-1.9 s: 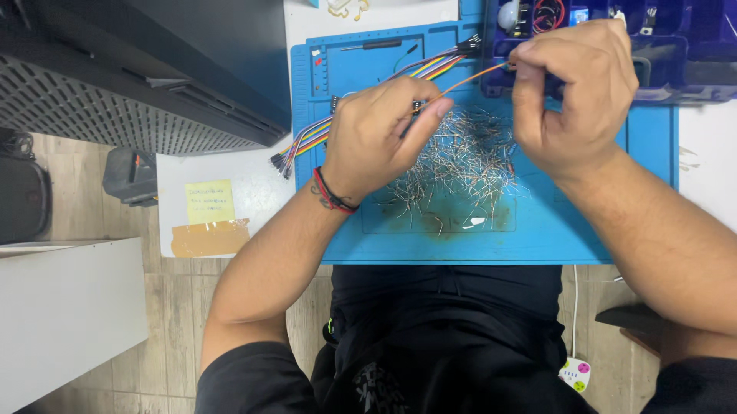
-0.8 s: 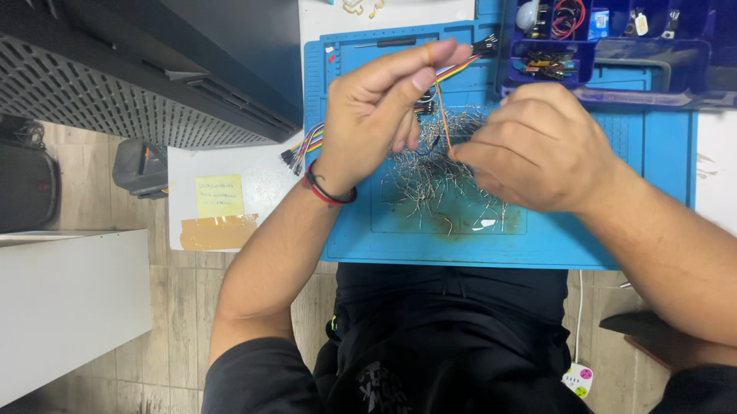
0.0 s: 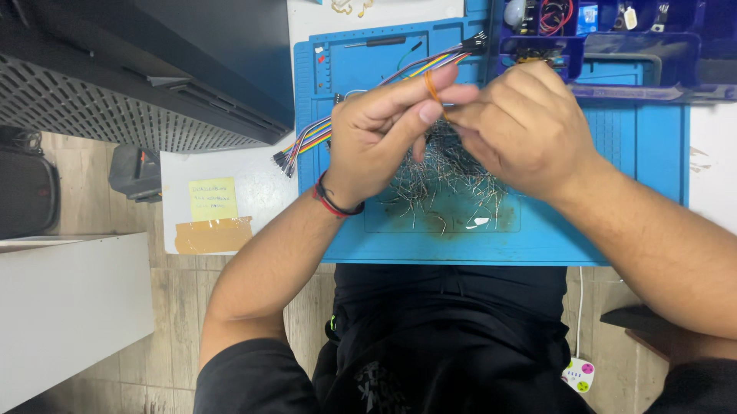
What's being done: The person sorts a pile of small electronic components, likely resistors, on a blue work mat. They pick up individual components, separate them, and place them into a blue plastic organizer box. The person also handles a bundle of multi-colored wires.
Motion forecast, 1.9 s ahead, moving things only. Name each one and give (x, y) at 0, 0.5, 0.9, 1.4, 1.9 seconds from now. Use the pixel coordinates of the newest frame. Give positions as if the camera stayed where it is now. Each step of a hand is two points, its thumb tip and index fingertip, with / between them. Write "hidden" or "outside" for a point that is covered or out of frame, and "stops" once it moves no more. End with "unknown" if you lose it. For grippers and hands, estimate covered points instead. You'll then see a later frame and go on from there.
orange jumper wire: (434, 91) (471, 97) (466, 122) (465, 119) (470, 108)
left hand: (432, 106)/(451, 71) (462, 125)/(477, 101) (469, 140)/(471, 136) (466, 142)/(466, 132) (464, 122)/(461, 96)
right hand: (451, 111)/(454, 112) (474, 104)/(482, 88) (470, 122)/(471, 111) (470, 123)/(472, 113) (488, 108)/(490, 97)

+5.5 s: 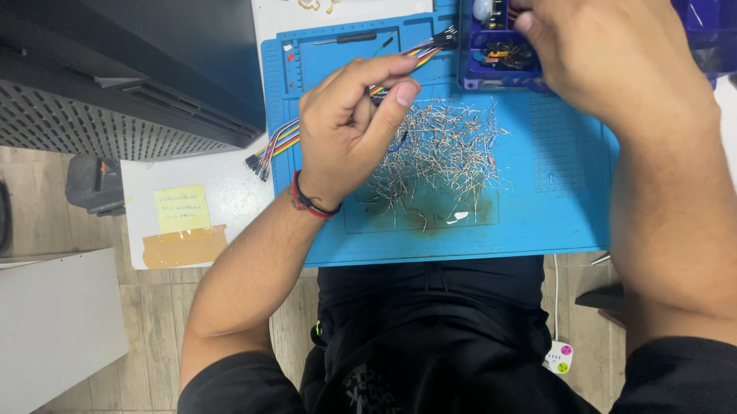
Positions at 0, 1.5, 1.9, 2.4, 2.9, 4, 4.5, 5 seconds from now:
orange jumper wire: hidden outside (516, 16) stops
short rainbow ribbon cable: hidden hidden (351, 116) (351, 116) hidden (371, 102) (365, 103) (367, 95)
pile of resistors: (438, 152) (438, 152) (438, 152) (397, 164) stops
blue jumper wire: (395, 140) hidden (370, 56) hidden hidden hidden hidden hidden
white jumper wire: hidden (390, 82) hidden hidden hidden hidden (390, 65) (389, 62)
left hand: (409, 87)/(409, 63) (389, 130)/(380, 126) (368, 75)/(353, 46) (360, 102)/(357, 89) (329, 141)/(381, 120) (357, 117)/(365, 95) (368, 120)/(371, 91) (359, 104)/(367, 91)
right hand: (531, 18)/(546, 7) (493, 52)/(519, 10) (473, 66)/(485, 41) (408, 152)/(407, 135) (422, 155)/(412, 118) (407, 170)/(407, 116) (395, 169)/(395, 106) (387, 175)/(394, 110)

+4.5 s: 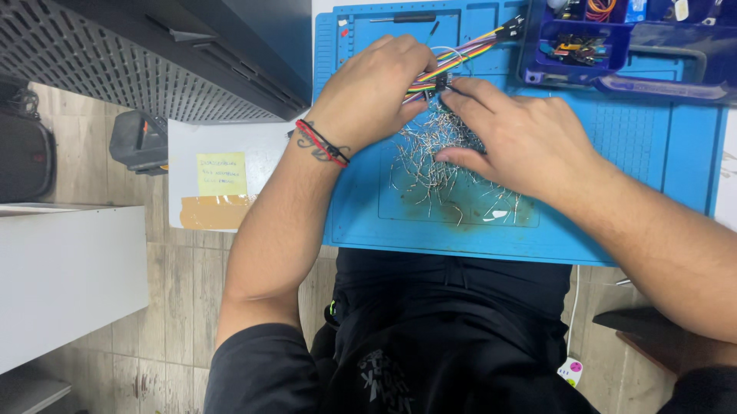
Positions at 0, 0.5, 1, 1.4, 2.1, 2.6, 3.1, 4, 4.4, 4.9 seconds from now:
long rainbow ribbon cable: (438, 67) (441, 62) (442, 62) (441, 65) (428, 69) (404, 78) stops
short rainbow ribbon cable: (419, 86) (422, 78) (418, 78) (413, 89) (404, 94) (396, 93) (386, 95) (395, 95) (391, 98) (406, 97)
pile of resistors: (443, 149) (444, 149) (444, 153) (444, 157) (437, 165) (436, 167) (452, 167) stops
white jumper wire: (449, 49) (449, 46) (447, 48) (446, 59) (437, 61) hidden hidden (410, 68) stops
left hand: (419, 104)/(427, 74) (412, 87)/(422, 74) (402, 80)/(426, 74) (409, 94)/(427, 80) (373, 105)/(408, 85) (411, 85)/(418, 75) (304, 48)/(381, 88) (370, 103)/(365, 124) (364, 113)/(354, 123) (389, 119)/(385, 118)
right hand: (440, 157)/(450, 92) (431, 163)/(448, 97) (431, 174)/(437, 106) (434, 198)/(424, 127) (426, 218)/(414, 154) (424, 211)/(413, 142) (431, 167)/(440, 139) (418, 216)/(401, 133) (421, 209)/(406, 140) (441, 170)/(439, 106)

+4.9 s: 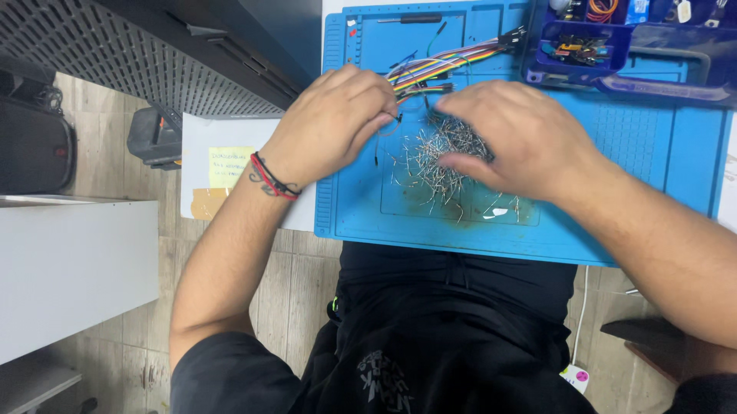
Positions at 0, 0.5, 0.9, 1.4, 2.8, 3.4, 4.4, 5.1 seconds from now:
short rainbow ribbon cable: (405, 93) (413, 91) (427, 110) stops
white jumper wire: (424, 61) (429, 60) (402, 91) hidden (396, 110) (393, 67) hidden hidden
left hand: (391, 116)/(388, 115) (372, 94)/(371, 97) (383, 95)/(380, 98) (448, 120)/(445, 103) (356, 106)/(383, 103) (389, 102)/(380, 90) (404, 88)/(402, 103) (423, 88)/(401, 116)
right hand: (442, 167)/(441, 105) (450, 135)/(454, 109) (448, 134)/(444, 105) (451, 123)/(460, 87) (485, 128)/(492, 119) (487, 120)/(491, 114) (478, 124)/(488, 120) (479, 124)/(486, 121)

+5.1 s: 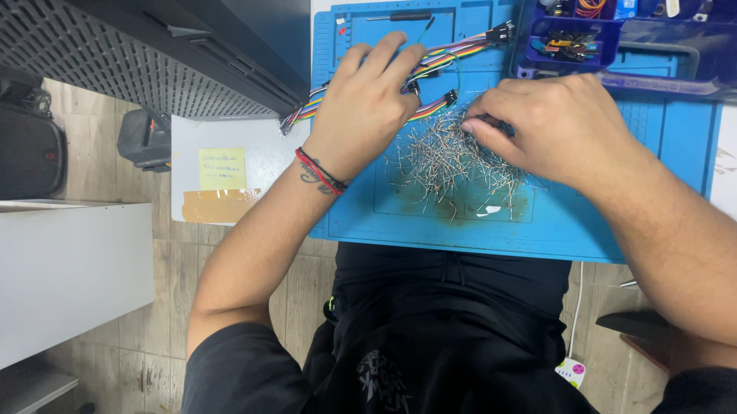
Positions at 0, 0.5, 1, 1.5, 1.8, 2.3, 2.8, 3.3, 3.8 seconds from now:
left hand: (413, 85)/(391, 114) (417, 79)/(401, 96) (424, 77)/(418, 85) (456, 122)/(433, 98) (400, 113)/(376, 116) (369, 101)/(373, 120) (369, 110)/(374, 124) (403, 95)/(394, 101) (408, 84)/(406, 93)
right hand: (470, 122)/(477, 118) (440, 160)/(434, 108) (428, 171)/(429, 110) (459, 118)/(467, 118) (485, 115)/(483, 115) (489, 117)/(503, 113) (484, 116)/(496, 114) (480, 121)/(486, 107) (469, 124)/(474, 96)

